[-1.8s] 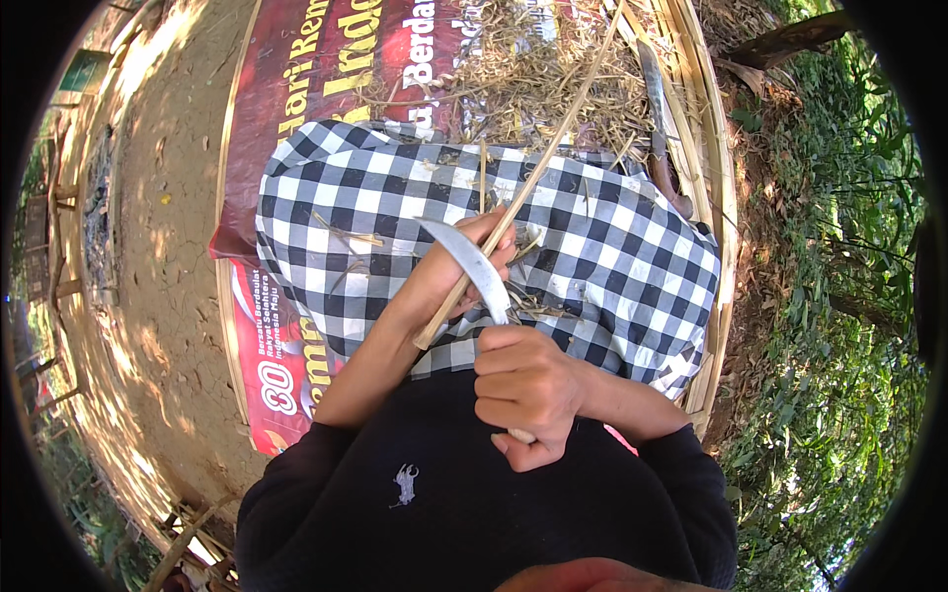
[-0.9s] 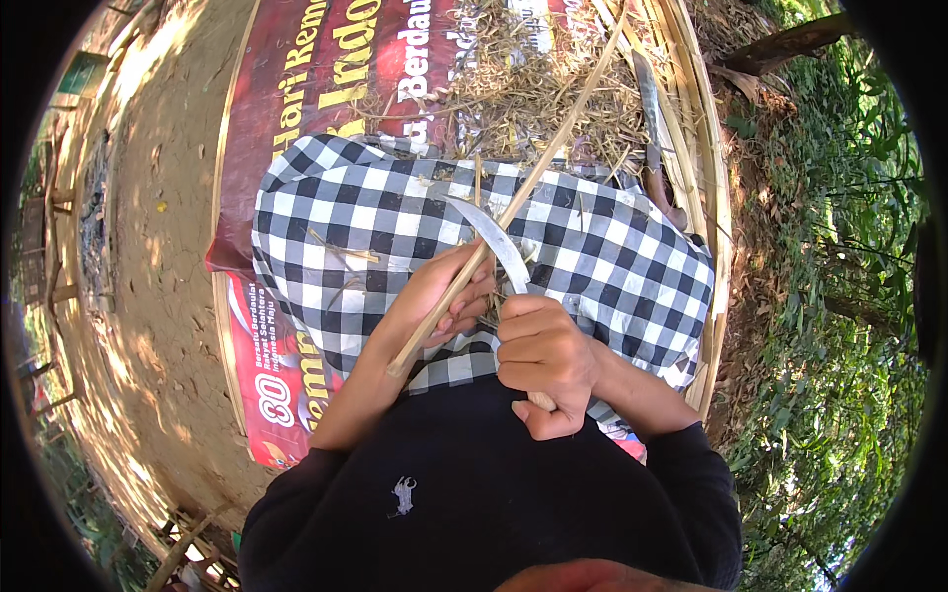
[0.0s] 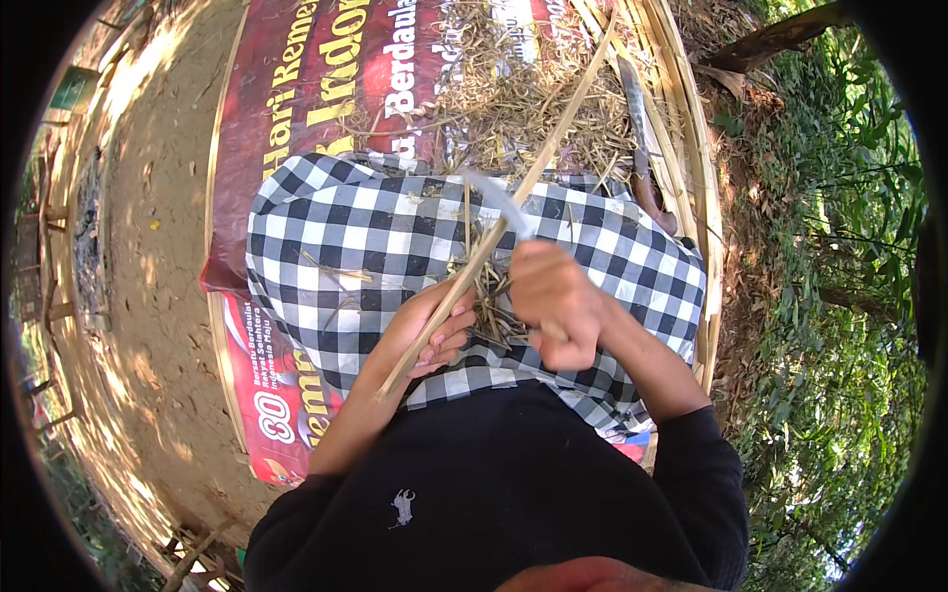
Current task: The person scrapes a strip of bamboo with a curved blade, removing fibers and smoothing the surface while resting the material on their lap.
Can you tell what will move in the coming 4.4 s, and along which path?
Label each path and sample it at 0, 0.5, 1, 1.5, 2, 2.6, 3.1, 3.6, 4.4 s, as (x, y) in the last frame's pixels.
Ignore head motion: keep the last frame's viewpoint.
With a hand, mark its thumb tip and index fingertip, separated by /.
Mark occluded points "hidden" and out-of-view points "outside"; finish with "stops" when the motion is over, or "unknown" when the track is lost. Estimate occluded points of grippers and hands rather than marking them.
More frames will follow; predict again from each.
long bamboo strip: (529, 184) (533, 189) (516, 186) (530, 185) (527, 187) (528, 195) (515, 192) (525, 199) (534, 203)
curved knife with wooden handle: (520, 225) (534, 220) (480, 284) (525, 221) (559, 180) (548, 194) (507, 259) (586, 159) (520, 268)
left hand: (457, 281)/(455, 309) (471, 278)/(467, 309) (448, 270)/(445, 293) (463, 279)/(458, 310) (454, 287)/(448, 313) (455, 287)/(450, 313) (461, 268)/(454, 296) (460, 293)/(454, 321) (461, 281)/(462, 324)
right hand: (538, 332)/(555, 306) (539, 341)/(545, 321) (512, 407)/(519, 386) (534, 339)/(542, 319) (560, 302)/(573, 278) (548, 308)/(558, 289) (544, 376)/(547, 348) (574, 265)/(589, 245) (548, 389)/(555, 364)

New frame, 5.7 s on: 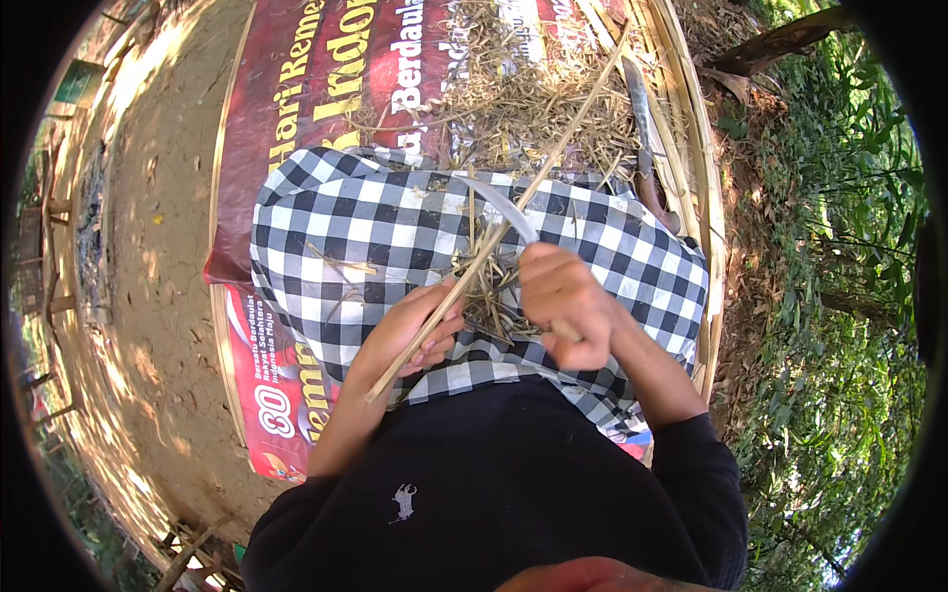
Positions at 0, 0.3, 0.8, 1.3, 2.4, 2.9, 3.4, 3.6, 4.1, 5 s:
long bamboo strip: (529, 194) (542, 204) (545, 205) (538, 204) (534, 205) (530, 218) stops
curved knife with wooden handle: (526, 232) (533, 279) (580, 200) (515, 288) (528, 260) (535, 272) (512, 299) (564, 224) (568, 208) (565, 212)
left hand: (448, 278)/(449, 317) (472, 280)/(476, 320) (476, 280)/(477, 314) (464, 278)/(474, 318) (455, 285)/(459, 330) (471, 297)/(481, 328) (469, 292)/(479, 324) (477, 291)/(484, 323) (471, 294)/(483, 323) (466, 297)/(477, 326)
right hand: (561, 344)/(570, 319) (551, 387)/(563, 364) (562, 304)/(581, 286) (544, 395)/(555, 372) (537, 378)/(549, 354) (549, 381)/(561, 360) (538, 412)/(548, 390) (558, 353)/(570, 331) (571, 309)/(585, 283) (571, 316)/(584, 294)

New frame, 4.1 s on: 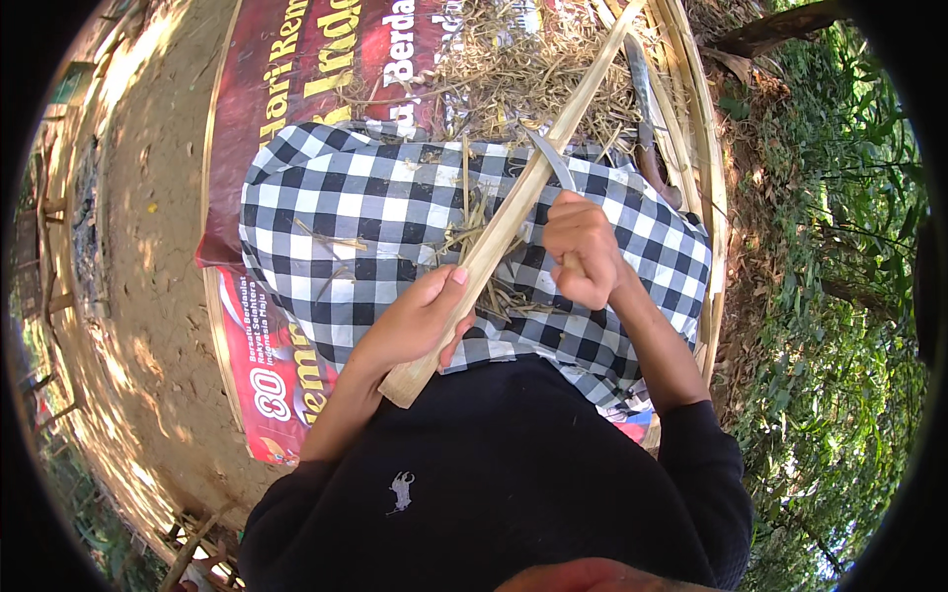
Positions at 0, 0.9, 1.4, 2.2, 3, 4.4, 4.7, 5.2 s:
long bamboo strip: (532, 181) (526, 183) (524, 169) (541, 150) (584, 153) (477, 98) stops
curved knife with wooden handle: (564, 178) (561, 181) (570, 170) (560, 236) (654, 215) (505, 268) (508, 258) (519, 202)
left hand: (464, 269)/(477, 299) (458, 271)/(471, 301) (454, 257)/(468, 286) (469, 291)/(483, 310) (513, 259)/(525, 316) (461, 139)/(478, 158) (462, 138)/(478, 156) (479, 137)/(492, 156)
right hand: (568, 283)/(583, 256) (569, 290)/(582, 267) (588, 265)/(604, 243) (588, 273)/(585, 249) (631, 251)/(626, 248) (513, 296)/(536, 300) (517, 285)/(538, 286) (547, 208)/(574, 223)

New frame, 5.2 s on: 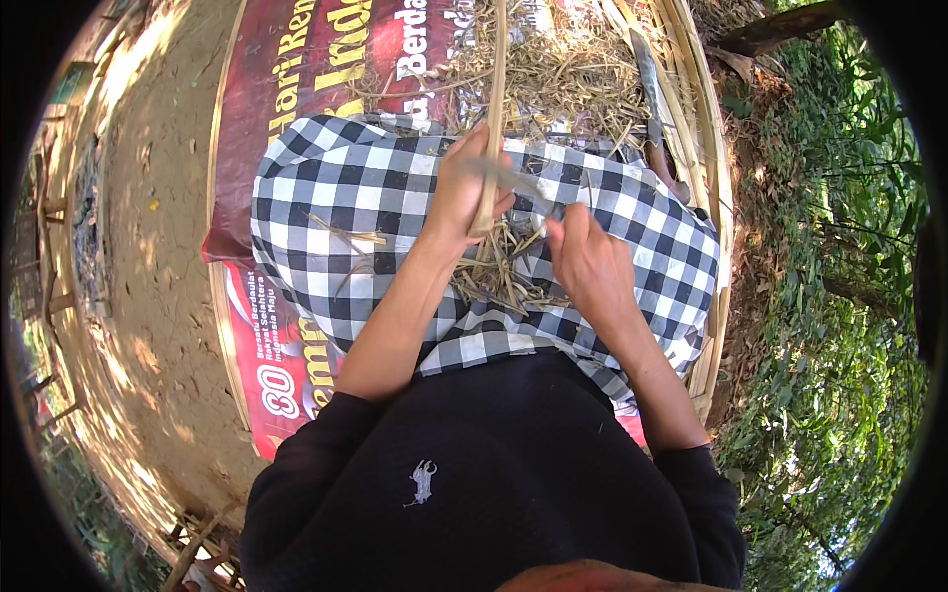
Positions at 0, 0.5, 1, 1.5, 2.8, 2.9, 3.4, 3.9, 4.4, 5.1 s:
long bamboo strip: (498, 89) (494, 77) (489, 93) (496, 79) (476, 100) (476, 100) (449, 108) (455, 125) (454, 127) (468, 136)
curved knife with wooden handle: (536, 198) (533, 217) (526, 187) (553, 78) (508, 89) (492, 141) (535, 109) (483, 247) (484, 187) (471, 80)
left hand: (500, 133)/(513, 153) (468, 124)/(490, 146) (473, 137)/(491, 159) (487, 139)/(500, 158) (452, 198)/(473, 226) (454, 208)/(476, 238) (430, 233)/(452, 262) (442, 234)/(465, 250) (441, 232)/(457, 257) (448, 249)/(464, 274)
right hand: (565, 204)/(590, 220) (553, 244)/(570, 249) (532, 219)/(568, 225) (562, 99)/(590, 113) (519, 120)/(551, 122) (518, 125)/(549, 125) (544, 119)/(567, 129) (502, 262)/(535, 256) (502, 207)/(533, 206) (493, 102)/(524, 104)

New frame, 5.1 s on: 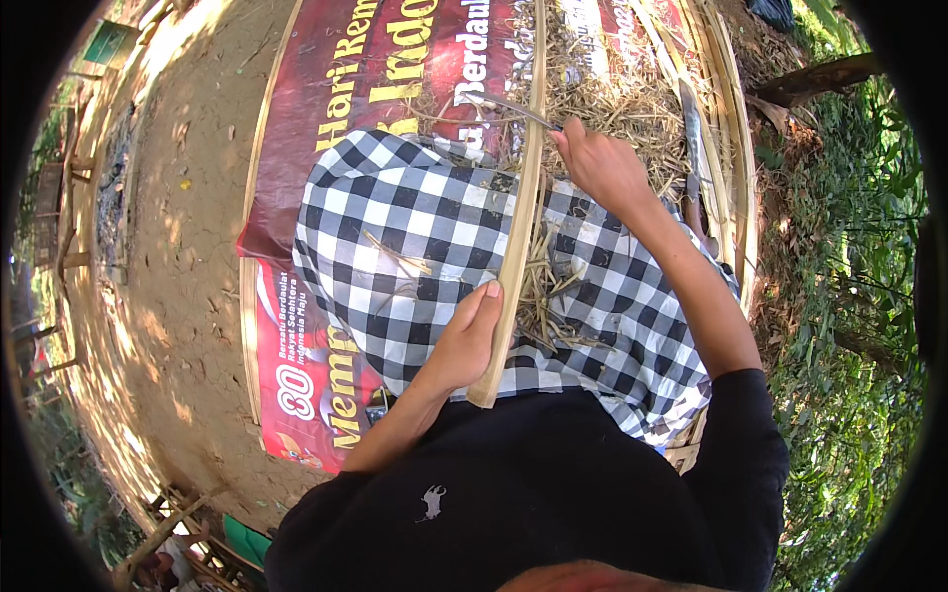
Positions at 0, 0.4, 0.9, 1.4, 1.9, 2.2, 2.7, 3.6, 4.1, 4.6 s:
long bamboo strip: (529, 178) (522, 176) (517, 172) (515, 178) (497, 184) (493, 186) (479, 198) stops
curved knife with wooden handle: (535, 120) (558, 165) (553, 141) (551, 144) (560, 97) (547, 70) (508, 99) (514, 86) (539, 44) (514, 85)
left hand: (496, 284)/(507, 310) (482, 281)/(491, 307) (484, 282)/(496, 305) (481, 289)/(489, 318) (455, 313)/(470, 338) (443, 320)/(457, 350) (427, 341)/(437, 371) (415, 370)/(431, 396) (407, 379)/(425, 405) (407, 380)/(428, 406)
right hand: (553, 145)/(581, 151) (567, 190)/(598, 192) (567, 172)/(594, 178) (572, 147)/(597, 154) (558, 111)/(585, 123) (546, 80)/(574, 91) (530, 89)/(558, 95) (546, 74)/(571, 77) (543, 58)/(566, 62) (533, 88)/(559, 90)

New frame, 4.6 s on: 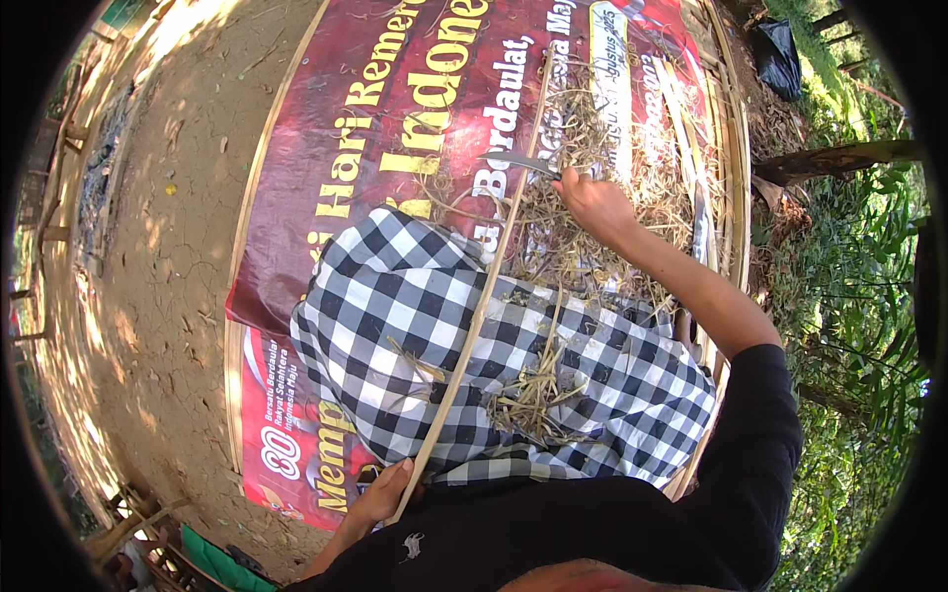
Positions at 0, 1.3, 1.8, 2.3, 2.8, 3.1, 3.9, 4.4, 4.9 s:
long bamboo strip: (489, 287) (518, 268) (509, 249) (513, 269) (512, 268) (513, 265) (511, 260) (506, 262) (509, 267)
curved knife with wooden handle: (541, 167) (568, 72) (569, 84) (544, 113) (544, 110) (545, 88) (586, 87) (539, 125) (593, 84)
left hand: (406, 459)/(423, 481) (413, 461)/(432, 478) (517, 178)/(482, 184) (548, 138)/(545, 140) (546, 148)/(542, 146) stops
right hand: (560, 174)/(584, 179) (576, 86)/(594, 89) (575, 95)/(592, 103) (559, 118)/(580, 118) (558, 119)/(580, 118) (556, 101)/(577, 106) (593, 102)/(614, 108) (567, 116)/(589, 116) (585, 100)/(604, 102)

